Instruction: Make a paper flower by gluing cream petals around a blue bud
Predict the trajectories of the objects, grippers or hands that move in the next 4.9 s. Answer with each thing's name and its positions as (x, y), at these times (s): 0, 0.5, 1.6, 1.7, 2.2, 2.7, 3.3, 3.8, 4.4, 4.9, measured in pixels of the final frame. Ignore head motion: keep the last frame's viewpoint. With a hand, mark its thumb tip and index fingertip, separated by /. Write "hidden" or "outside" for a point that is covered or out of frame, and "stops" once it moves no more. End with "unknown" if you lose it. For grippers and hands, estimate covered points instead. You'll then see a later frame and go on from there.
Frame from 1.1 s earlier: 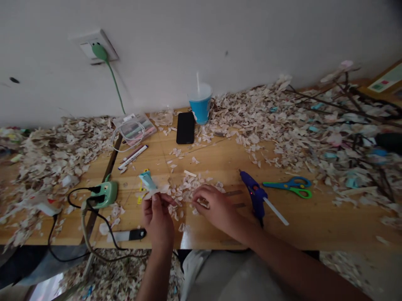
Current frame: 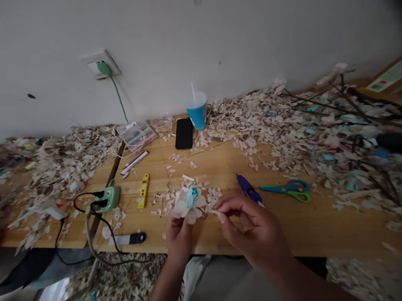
cream paper flower with blue bud: (190, 202) (205, 215) (222, 208) (221, 209) (221, 214) (220, 219) (220, 217) (218, 216) (216, 217) (208, 220)
cream paper petal: (214, 212) (236, 220) (228, 218) (228, 218) (229, 224) hidden hidden hidden hidden hidden
left hand: (194, 211)/(197, 214) (207, 213)/(198, 223) (215, 218)/(210, 224) (218, 218)/(210, 226) (219, 219)/(211, 228) (218, 222)/(211, 229) (213, 219)/(208, 232) (213, 218)/(208, 230) (216, 219)/(206, 231) (215, 211)/(209, 220)
right hand: (220, 215)/(220, 217) (248, 228)/(248, 230) (237, 222)/(241, 217) (238, 222)/(243, 219) (245, 246)/(236, 228) (244, 248)/(237, 234) (249, 236)/(232, 227) (251, 237)/(232, 226) (248, 237)/(229, 229) (251, 234)/(238, 217)

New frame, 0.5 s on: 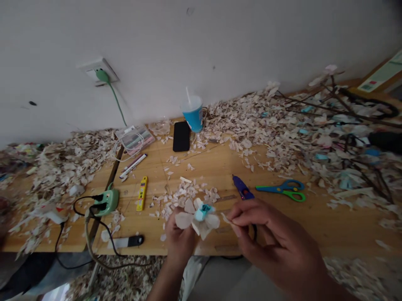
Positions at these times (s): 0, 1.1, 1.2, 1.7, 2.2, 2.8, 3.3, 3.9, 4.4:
cream paper flower with blue bud: (200, 216) (215, 209) (214, 209) (214, 214) (213, 219) (213, 217) (211, 216) (210, 218) (202, 220)
left hand: (202, 214)/(193, 224) (209, 219)/(205, 224) (212, 218)/(205, 226) (213, 219)/(205, 228) (212, 222)/(205, 229) (207, 219)/(202, 232) (207, 218)/(202, 230) (210, 220)/(201, 231) (209, 211)/(204, 220)
right hand: (238, 226)/(236, 228) (228, 222)/(231, 216) (230, 222)/(232, 218) (237, 245)/(225, 227) (234, 246)/(227, 233) (239, 235)/(223, 226) (240, 236)/(223, 226) (239, 235)/(220, 228) (241, 233)/(228, 217)

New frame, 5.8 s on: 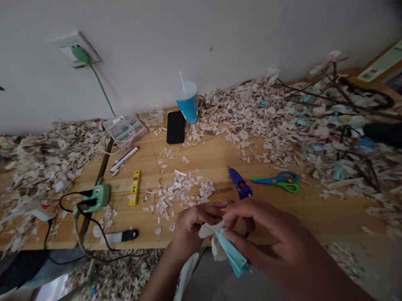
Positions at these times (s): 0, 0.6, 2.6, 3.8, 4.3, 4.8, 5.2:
cream paper flower with blue bud: (223, 242) (224, 244) (110, 207) (104, 213) (121, 199) (109, 207) (99, 213)
left hand: (223, 229)/(212, 229) (224, 231)/(213, 232) (125, 197)/(114, 195) (127, 204)/(122, 205) (140, 196)/(141, 198) (130, 201)/(129, 205) (124, 204)/(123, 206)
right hand: (232, 226)/(229, 226) (234, 230)/(227, 230) (208, 238)/(198, 230) (190, 220)/(187, 219) (156, 245)/(158, 240) (158, 247)/(159, 243) (162, 266)/(165, 257)

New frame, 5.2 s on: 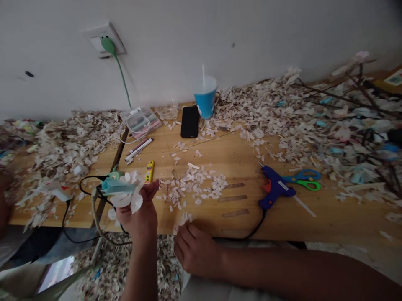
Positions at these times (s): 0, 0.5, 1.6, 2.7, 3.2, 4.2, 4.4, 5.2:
cream paper flower with blue bud: (124, 191) (150, 179) (243, 164) (266, 178) (265, 185) stops
cream paper petal: hidden hidden (295, 179) (285, 186) (290, 191) hidden hidden hidden
left hand: (147, 186)/(144, 188) (166, 180)/(166, 183) (246, 171)/(245, 182) (252, 187)/(255, 200) (243, 192)/(249, 198) (241, 193)/(249, 198) (242, 194)/(251, 199) (242, 194)/(252, 201)
right hand: (175, 250)/(177, 242) (183, 253)/(183, 249) (306, 185)/(302, 182) (307, 200)/(287, 189) (321, 206)/(291, 191) (332, 206)/(291, 192) (335, 209)/(293, 191) (310, 212)/(290, 194)

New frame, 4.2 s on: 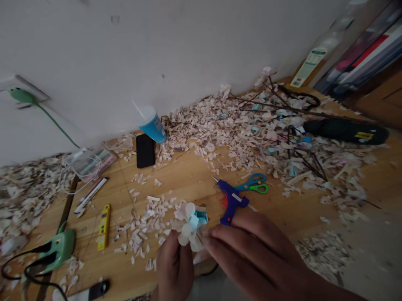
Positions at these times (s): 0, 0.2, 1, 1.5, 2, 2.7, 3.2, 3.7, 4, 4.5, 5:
cream paper flower with blue bud: (193, 224) (194, 225) (194, 227) (193, 227) (191, 226) (191, 227) (192, 228) (186, 242) (192, 253) (205, 278) (205, 272)
left hand: (185, 236)/(192, 240) (185, 237)/(193, 242) (184, 239)/(193, 245) (183, 238)/(191, 246) (183, 236)/(190, 246) (183, 237)/(190, 247) (182, 238)/(191, 247) (187, 246)/(191, 241) unknown
right hand: (227, 261)/(206, 241) (229, 263)/(207, 240) (220, 264)/(205, 244) (217, 263)/(202, 243) (216, 254)/(200, 238) (213, 256)/(198, 241) (211, 255)/(197, 239) (223, 269)/(204, 252) (227, 262)/(218, 254) (215, 263)/(217, 262) (221, 258)/(222, 267)

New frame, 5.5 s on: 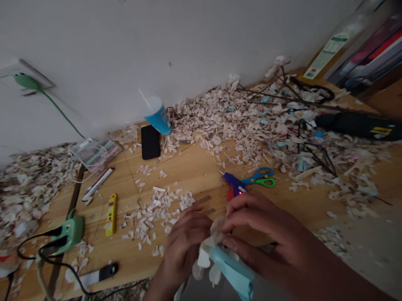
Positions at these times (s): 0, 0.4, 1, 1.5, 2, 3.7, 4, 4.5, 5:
cream paper flower with blue bud: (218, 256) (214, 252) (212, 254) (188, 216) (176, 193) (188, 193) (192, 191) (198, 195) (201, 201)
blue-purple hot glue gun: (237, 185) (237, 185) (237, 185) (237, 185) (237, 185) (245, 194) (252, 211) (255, 231) (249, 240)
left hand: (209, 247)/(213, 240) (204, 249)/(212, 237) (210, 259)/(212, 239) (175, 216)/(180, 210) (172, 202)/(173, 199) (180, 200)/(183, 197) (183, 202)/(186, 197) (187, 204)/(192, 203) (189, 208)/(196, 204)
right hand: (228, 239)/(223, 235) (224, 241)/(222, 238) (232, 246)/(228, 239) (272, 197)/(270, 185) (244, 213)/(249, 203) (234, 219)/(235, 210) (235, 216)/(233, 217) (244, 232)/(236, 238) (235, 239)/(230, 233)

